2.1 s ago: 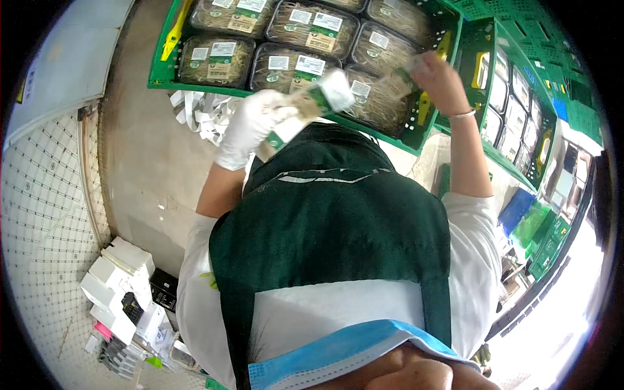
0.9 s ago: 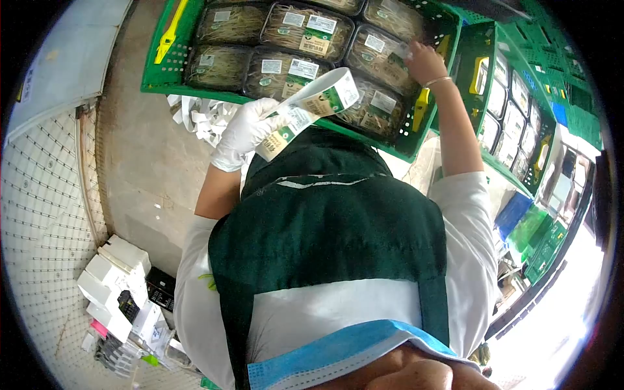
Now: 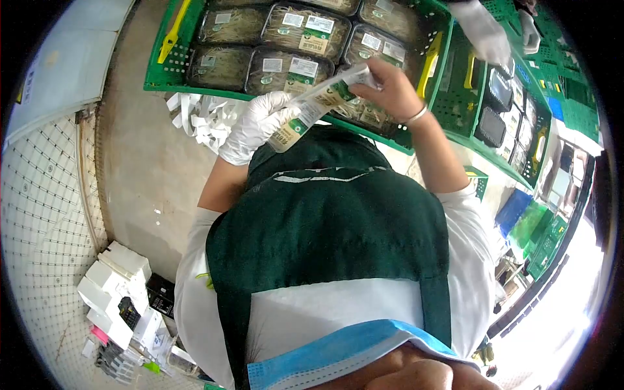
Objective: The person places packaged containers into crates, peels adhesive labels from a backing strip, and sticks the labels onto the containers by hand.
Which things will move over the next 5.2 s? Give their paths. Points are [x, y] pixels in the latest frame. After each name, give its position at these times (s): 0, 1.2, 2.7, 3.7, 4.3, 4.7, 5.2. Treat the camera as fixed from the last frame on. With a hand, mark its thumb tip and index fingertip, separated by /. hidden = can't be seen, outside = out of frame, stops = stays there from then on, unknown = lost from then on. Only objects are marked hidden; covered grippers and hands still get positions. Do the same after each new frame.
strip of labels on backing paper: [310, 107] [310, 86] [228, 111] [213, 120] [162, 149] [163, 138] [171, 128]
green and tan label: [343, 87] [404, 17] [398, 20] [398, 20] hidden hidden hidden
left hand: [296, 118]/[300, 104] [300, 92]/[303, 93] [222, 109]/[225, 86] [205, 110]/[214, 89] [157, 156]/[161, 154] [159, 144]/[165, 140] [164, 136]/[169, 128]
right hand: [353, 91]/[355, 72] [405, 14]/[410, 3] [381, 45]/[398, 35] [312, 41]/[317, 33] [224, 64]/[229, 56] [227, 74]/[220, 61] [219, 77]/[226, 65]

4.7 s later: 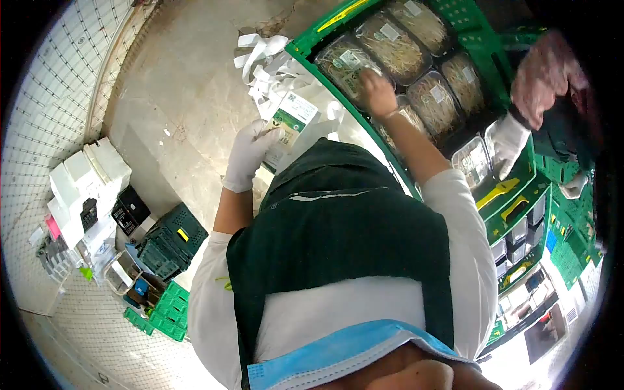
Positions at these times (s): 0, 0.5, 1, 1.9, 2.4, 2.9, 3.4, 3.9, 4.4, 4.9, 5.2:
strip of labels on backing paper: [286, 129] [311, 134] [341, 125] [353, 125] [342, 115] [366, 109] [411, 140] [415, 156] [391, 165] [391, 170] [403, 169]
green and tan label: hidden hidden [348, 109] [402, 52] stops
green and tan label: hidden hidden hidden hidden hidden hidden hidden [429, 152] [457, 124] [450, 121] [450, 121]
green and tan label: hidden hidden hidden hidden hidden hidden hidden hidden hidden [400, 164] [440, 135]
left hand: [280, 134]/[284, 130] [301, 138]/[304, 128] [342, 120]/[337, 113] [355, 115]/[355, 111] [336, 118]/[336, 108] [369, 106]/[374, 88] [404, 140]/[400, 136] [408, 158]/[410, 147] [388, 162]/[387, 160] [384, 175]/[387, 169] [396, 173]/[392, 170]
right hand: [360, 89]/[362, 71] [368, 101]/[374, 89] [369, 104]/[371, 99] [371, 106]/[373, 93] [431, 22]/[441, 17] [417, 52]/[426, 43] [487, 95]/[495, 89] [441, 152]/[440, 138] [460, 120]/[468, 111] [405, 176]/[408, 161] [456, 134]/[460, 131]

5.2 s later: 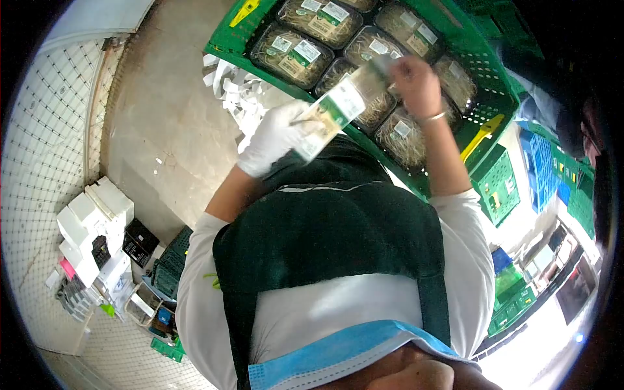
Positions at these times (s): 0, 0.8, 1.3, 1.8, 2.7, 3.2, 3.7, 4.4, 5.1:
strip of labels on backing paper: [329, 117] [293, 133] [348, 141] [343, 128] [360, 134] [378, 136] [330, 107] [250, 24] [281, 34]
green and tan label: [372, 76] [363, 100] stops
green and tan label: hidden hidden [358, 125] [414, 146] stops
green and tan label: hidden hidden hidden hidden hidden [392, 124] [462, 87] stops
left hand: [320, 123]/[319, 122] [287, 130]/[293, 115] [350, 129]/[346, 127] [340, 128]/[345, 119] [354, 131]/[367, 120] [389, 137]/[375, 138] [321, 118]/[323, 116] [241, 42]/[236, 34] [267, 55]/[273, 47]
right hand: [390, 69]/[396, 66] [380, 95]/[384, 75] [366, 130]/[372, 125] [421, 141]/[425, 134] [443, 118]/[452, 106] [407, 128]/[411, 120] [467, 96]/[479, 81] [443, 102]/[450, 99] [401, 153]/[407, 151]

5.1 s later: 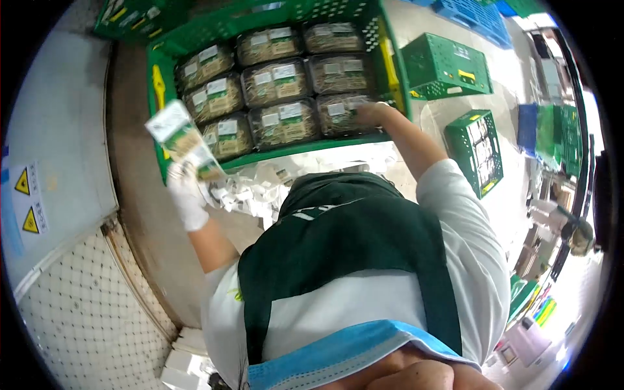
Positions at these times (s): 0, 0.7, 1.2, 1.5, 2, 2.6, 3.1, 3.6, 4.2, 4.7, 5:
strip of labels on backing paper: [185, 141] [497, 199] [506, 163] [511, 141] [502, 130] [484, 123] [485, 103] [497, 91] [491, 83] [508, 82] [504, 82]
green and tan label: hidden [500, 198] [510, 162] [514, 140] [512, 70] [460, 75] [463, 70] stops
green and tan label: hidden hidden hidden hidden hidden hidden hidden [497, 83] [448, 8] [454, 7] [454, 7]
green and tan label: hidden hidden hidden hidden hidden hidden hidden hidden hidden [504, 74] [478, 24]
left hand: [190, 160]/[189, 152] [502, 201]/[503, 198] [513, 160]/[509, 159] [518, 144]/[522, 116] [504, 128]/[498, 121] [483, 120]/[480, 114] [487, 105]/[481, 102] [500, 95]/[495, 85] [494, 89]/[488, 85] [510, 80]/[505, 81] [506, 84]/[503, 85]
right hand: [350, 125]/[355, 119] [499, 203]/[502, 193] [507, 168]/[507, 160] [510, 143]/[510, 139] [519, 69]/[516, 63] [463, 81]/[459, 58] [463, 34]/[463, 27] [502, 89]/[496, 81] [446, 8]/outside [509, 72]/[509, 68] [480, 25]/[482, 18]

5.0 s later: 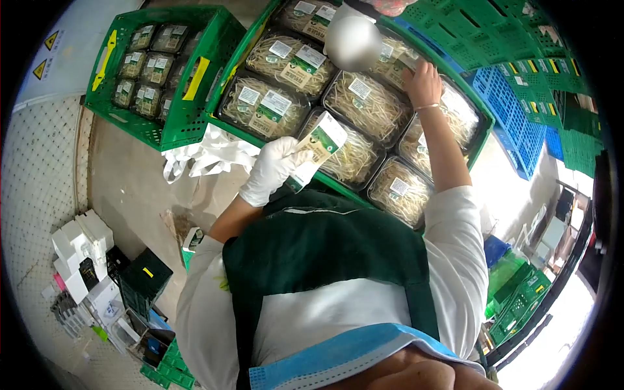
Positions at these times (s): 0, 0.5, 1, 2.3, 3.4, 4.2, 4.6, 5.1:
strip of labels on backing paper: [316, 148] [331, 178] [295, 184] [295, 223] [397, 246] [398, 237] [389, 205] [358, 209]
green and tan label: hidden [337, 171] [377, 111] [380, 114] [380, 114] hidden hidden hidden
green and tan label: hidden hidden [305, 167] [349, 155] [349, 155] hidden hidden hidden
green and tan label: hidden hidden hidden [299, 241] hidden [437, 235] [437, 235] hidden
green and tan label: hidden hidden hidden hidden [406, 225] [441, 163] stops
green and tan label: hidden hidden hidden hidden hidden [421, 253] [472, 137] [474, 167]
green and tan label: hidden hidden hidden hidden hidden hidden [395, 191] [366, 192]
left hand: [310, 153]/[310, 153] [328, 177]/[328, 172] [291, 189]/[295, 181] [301, 228]/[309, 208] [402, 239]/[397, 232] [403, 236]/[409, 225] [380, 210]/[379, 207] [348, 220]/[346, 202]
right hand: [403, 68]/[418, 59] [337, 182]/[339, 172] [379, 114]/[395, 94] [314, 223]/[318, 215] [426, 232]/[430, 227] [417, 235]/[422, 226] [474, 129]/[484, 119] [381, 207]/[383, 184]

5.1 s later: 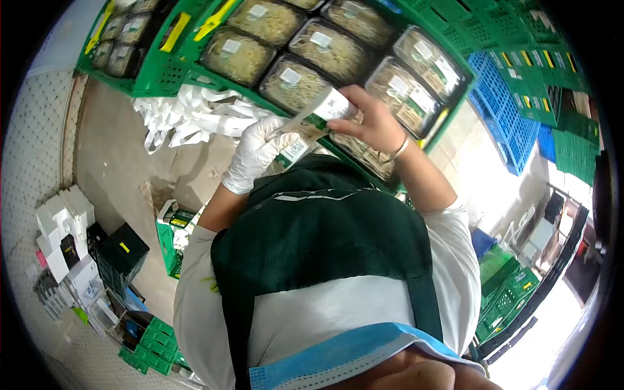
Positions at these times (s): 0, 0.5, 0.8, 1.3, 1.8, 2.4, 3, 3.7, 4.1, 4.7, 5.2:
strip of labels on backing paper: [308, 127] [166, 125] [153, 118] [187, 89] [184, 77] [190, 73] [199, 64] [210, 63] [261, 75] [287, 99] [252, 115]
green and tan label: [320, 114] [234, 55] [238, 56] [240, 53] [240, 53] [240, 53] [240, 53] [240, 53] [240, 53] hidden hidden
green and tan label: hidden hidden hidden [225, 78] [273, 19] [273, 19] [273, 19] [273, 19] [273, 19] hidden hidden
green and tan label: hidden hidden hidden hidden hidden hidden hidden [212, 53] [372, 20] [366, 21] [366, 21]
green and tan label: hidden hidden hidden hidden hidden hidden hidden hidden [270, 63] [293, 94] [341, 55]
left hand: [297, 141]/[297, 124] [156, 129]/[160, 128] [142, 129]/[146, 120] [185, 85]/[185, 88] [174, 85]/[180, 74] [190, 57]/[196, 54] [195, 61]/[197, 63] [206, 59]/[210, 53] [251, 76]/[251, 78] [281, 97]/[284, 92] [244, 118]/[250, 110]
right hand: [333, 120]/[336, 98] [230, 41]/[240, 32] [234, 55]/[243, 29] [213, 54]/[215, 49] [233, 20]/[253, 18] [235, 15]/[239, 16] outside [217, 63]/[221, 55] [372, 22]/[385, 14] [295, 102]/[298, 95] [339, 57]/[357, 42]

